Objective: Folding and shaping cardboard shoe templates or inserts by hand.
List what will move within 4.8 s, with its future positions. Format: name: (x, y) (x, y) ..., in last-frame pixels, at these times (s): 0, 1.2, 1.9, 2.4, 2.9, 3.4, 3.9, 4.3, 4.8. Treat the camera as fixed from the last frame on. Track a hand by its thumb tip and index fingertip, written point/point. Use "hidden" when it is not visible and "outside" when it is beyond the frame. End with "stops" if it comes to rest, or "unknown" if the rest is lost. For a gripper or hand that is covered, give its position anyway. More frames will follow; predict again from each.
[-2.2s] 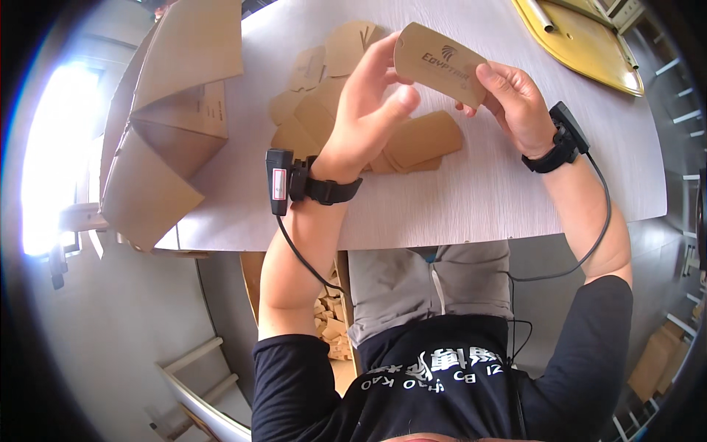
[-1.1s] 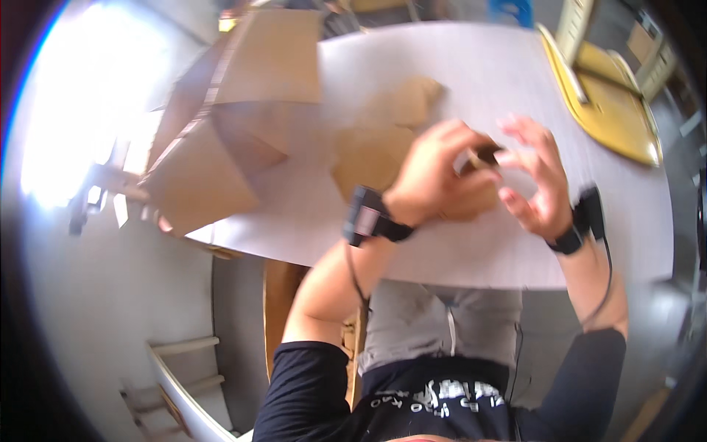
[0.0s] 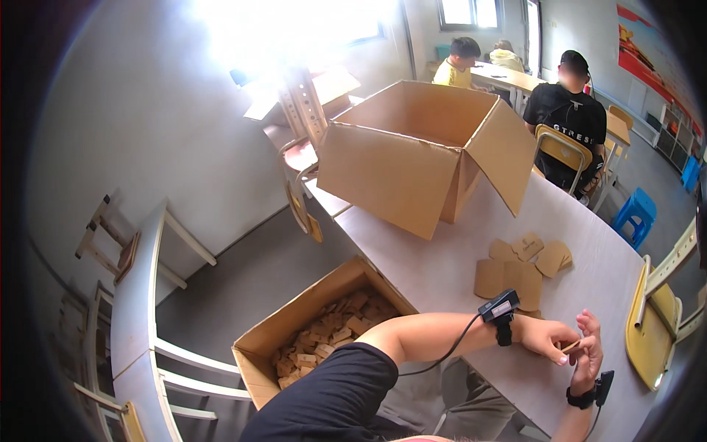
left hand: (563, 367)/(573, 358) (560, 376)/(572, 368) (571, 358)/(568, 350) (568, 366)/(571, 353) (567, 366)/(573, 346) (564, 368)/(581, 345) (570, 367)/(582, 343) (568, 369)/(580, 345) (570, 363)/(580, 339)
right hand: (580, 352)/(575, 354) (591, 347)/(584, 351) (604, 346)/(588, 313) (599, 345)/(586, 310) (595, 358)/(587, 316) (592, 348)/(589, 320) (588, 360)/(611, 313) (583, 356)/(589, 353) (583, 355)/(587, 354)

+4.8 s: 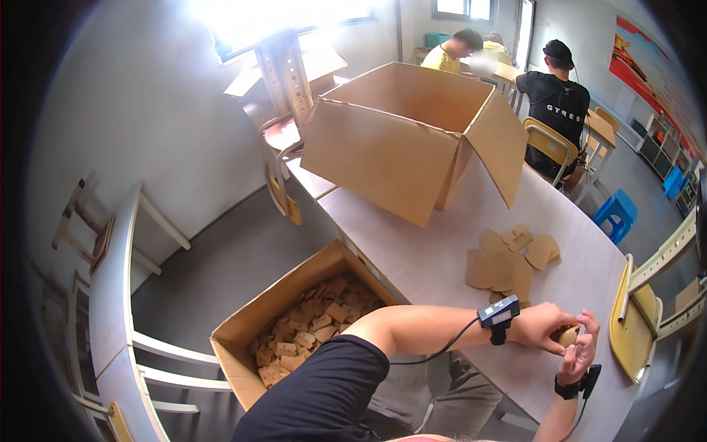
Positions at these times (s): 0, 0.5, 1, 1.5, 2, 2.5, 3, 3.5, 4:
brown cardboard pillow box: (567, 337) (561, 341) (552, 348) (567, 318) (565, 320) (560, 326) (558, 324) (558, 337) (567, 334)
left hand: (560, 354)/(569, 332) (558, 360)/(557, 349) (556, 356)/(561, 359) (569, 327)/(575, 312) (564, 326)/(569, 317) (563, 320)/(564, 320) (562, 317)/(568, 316) (559, 348)/(568, 340) (563, 346)/(577, 333)
right hand: (571, 347)/(575, 346) (572, 352)/(570, 348) (573, 351)/(571, 345) (577, 330)/(574, 323) (574, 327)/(573, 323) (574, 325)/(568, 322) (564, 323)/(570, 315) (571, 325)/(578, 310) (576, 334)/(580, 319)

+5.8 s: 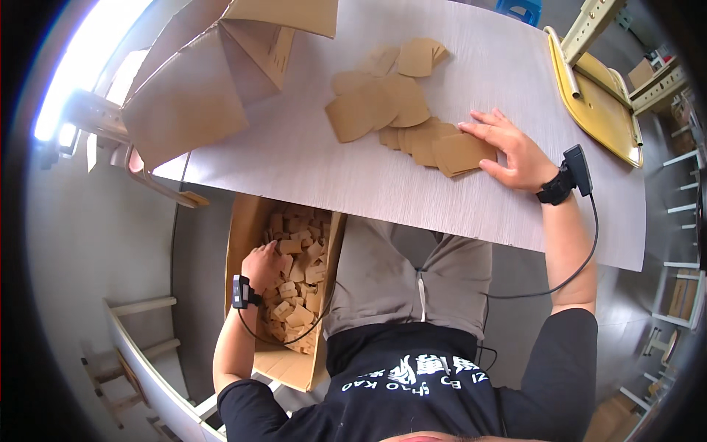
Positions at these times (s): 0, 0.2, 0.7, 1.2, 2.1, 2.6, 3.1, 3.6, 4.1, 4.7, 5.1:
brown cardboard pillow box: (463, 152) (463, 152) (464, 156) (478, 162) (488, 150) (477, 102) (486, 132) (497, 143) (511, 135) stops
left hand: (282, 258)/(275, 242) (324, 277)/(330, 250) (449, 184)/(473, 140) (466, 181)/(489, 121) (468, 155)/(497, 120) (465, 96)/(481, 81) (474, 103)/(499, 129) (480, 149)/(505, 122) (494, 145)/(491, 138) (508, 154)/(515, 164) (511, 153)/(510, 157)
right hand: (484, 161)/(465, 126) (491, 164)/(470, 123) (488, 170)/(467, 126) (500, 138)/(487, 124) (508, 109)/(501, 98) (511, 116)/(508, 91) (511, 117)/(501, 121) (513, 117)/(502, 128) (541, 140)/(529, 121) (520, 137)/(516, 141) (507, 147)/(517, 135)

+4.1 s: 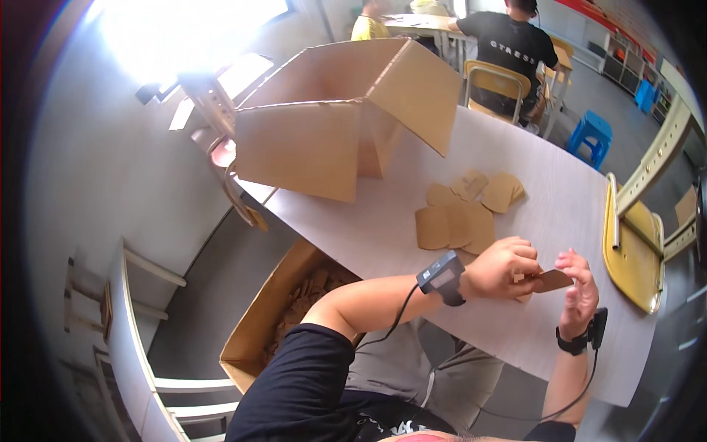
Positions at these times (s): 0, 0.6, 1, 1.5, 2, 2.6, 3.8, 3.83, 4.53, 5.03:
brown cardboard pillow box: (549, 281) (548, 286) (549, 285) (545, 285) (542, 282) (541, 291) (534, 288) (534, 288) (540, 285) (538, 291)
left hand: (534, 285)/(533, 279) (541, 298)/(544, 303) (544, 296)/(542, 297) (542, 300)/(553, 283) (540, 296)/(548, 278) (541, 299)/(542, 298) (539, 303)/(537, 301) (540, 300)/(537, 299) (537, 307)/(530, 294) (527, 324)/(544, 293)
right hand: (570, 290)/(566, 272) (556, 284)/(552, 284) (543, 289)/(554, 281) (543, 284)/(563, 282) (543, 281)/(560, 280) (543, 291)/(543, 292) (565, 295)/(550, 272) (567, 294)/(551, 267) (574, 285)/(542, 253) (561, 293)/(542, 255)

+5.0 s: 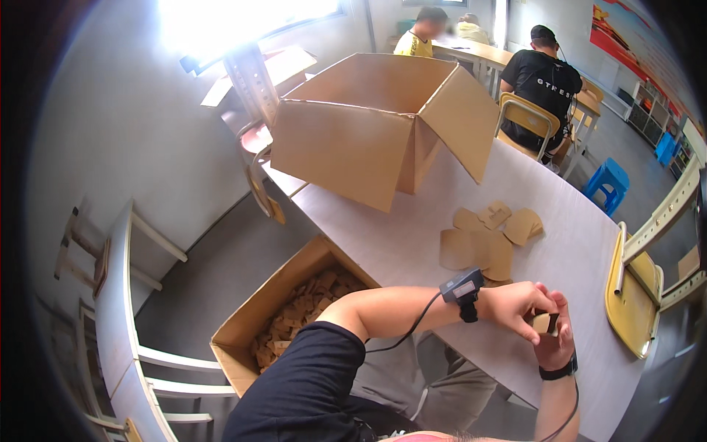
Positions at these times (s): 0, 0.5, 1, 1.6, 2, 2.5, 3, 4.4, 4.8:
brown cardboard pillow box: (545, 323) (546, 317) (542, 333) (538, 307) (536, 313) (539, 309) (534, 322) (537, 306) (540, 307)
left hand: (530, 351)/(549, 325) (542, 344)/(552, 313) (530, 353)/(553, 325) (528, 331)/(555, 302) (525, 339)/(550, 306) (536, 329)/(550, 304) (531, 341)/(538, 331) (544, 297)/(549, 292) (547, 293)/(551, 294)
right hand: (565, 326)/(552, 290) (563, 318)/(552, 289) (555, 334)/(552, 297) (546, 322)/(558, 310) (536, 326)/(544, 324) (545, 319)/(549, 320) (538, 333)/(545, 326) (557, 301)/(552, 297) (560, 298)/(555, 293)

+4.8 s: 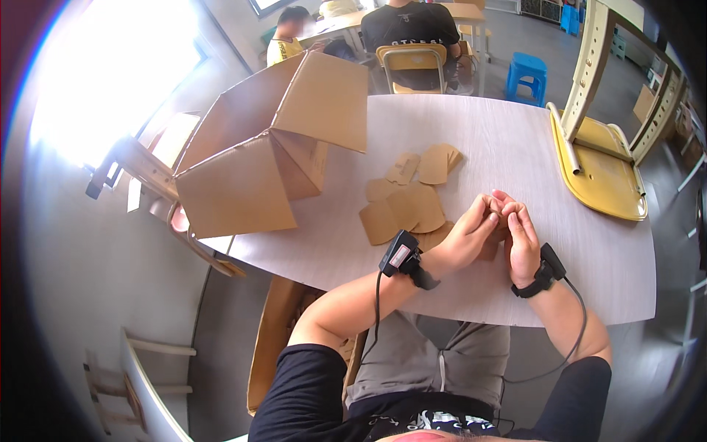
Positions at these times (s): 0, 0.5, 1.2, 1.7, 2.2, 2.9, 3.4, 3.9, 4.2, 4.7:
brown cardboard pillow box: (495, 232) (493, 233) (495, 225) (495, 228) (501, 220) (490, 237) (366, 293) hidden hidden hidden
brown cardboard pillow box: hidden hidden hidden hidden hidden hidden (474, 241) (474, 239) (488, 227) (527, 230)
left hand: (495, 216)/(499, 214) (493, 213)/(501, 208) (505, 233)/(512, 225) (505, 238)/(518, 217) (508, 246)/(519, 212) (497, 247)/(509, 225) (363, 307)/(388, 279) (323, 338)/(317, 308) (409, 339)/(428, 296) (529, 260)/(532, 204)
right hand: (512, 213)/(503, 211) (501, 216)/(500, 203) (501, 210)/(502, 186) (502, 219)/(502, 205) (492, 234)/(491, 227) (494, 230)/(493, 217) (490, 243)/(493, 211) (484, 249)/(491, 231) (499, 220)/(496, 221) (499, 235)/(487, 213)

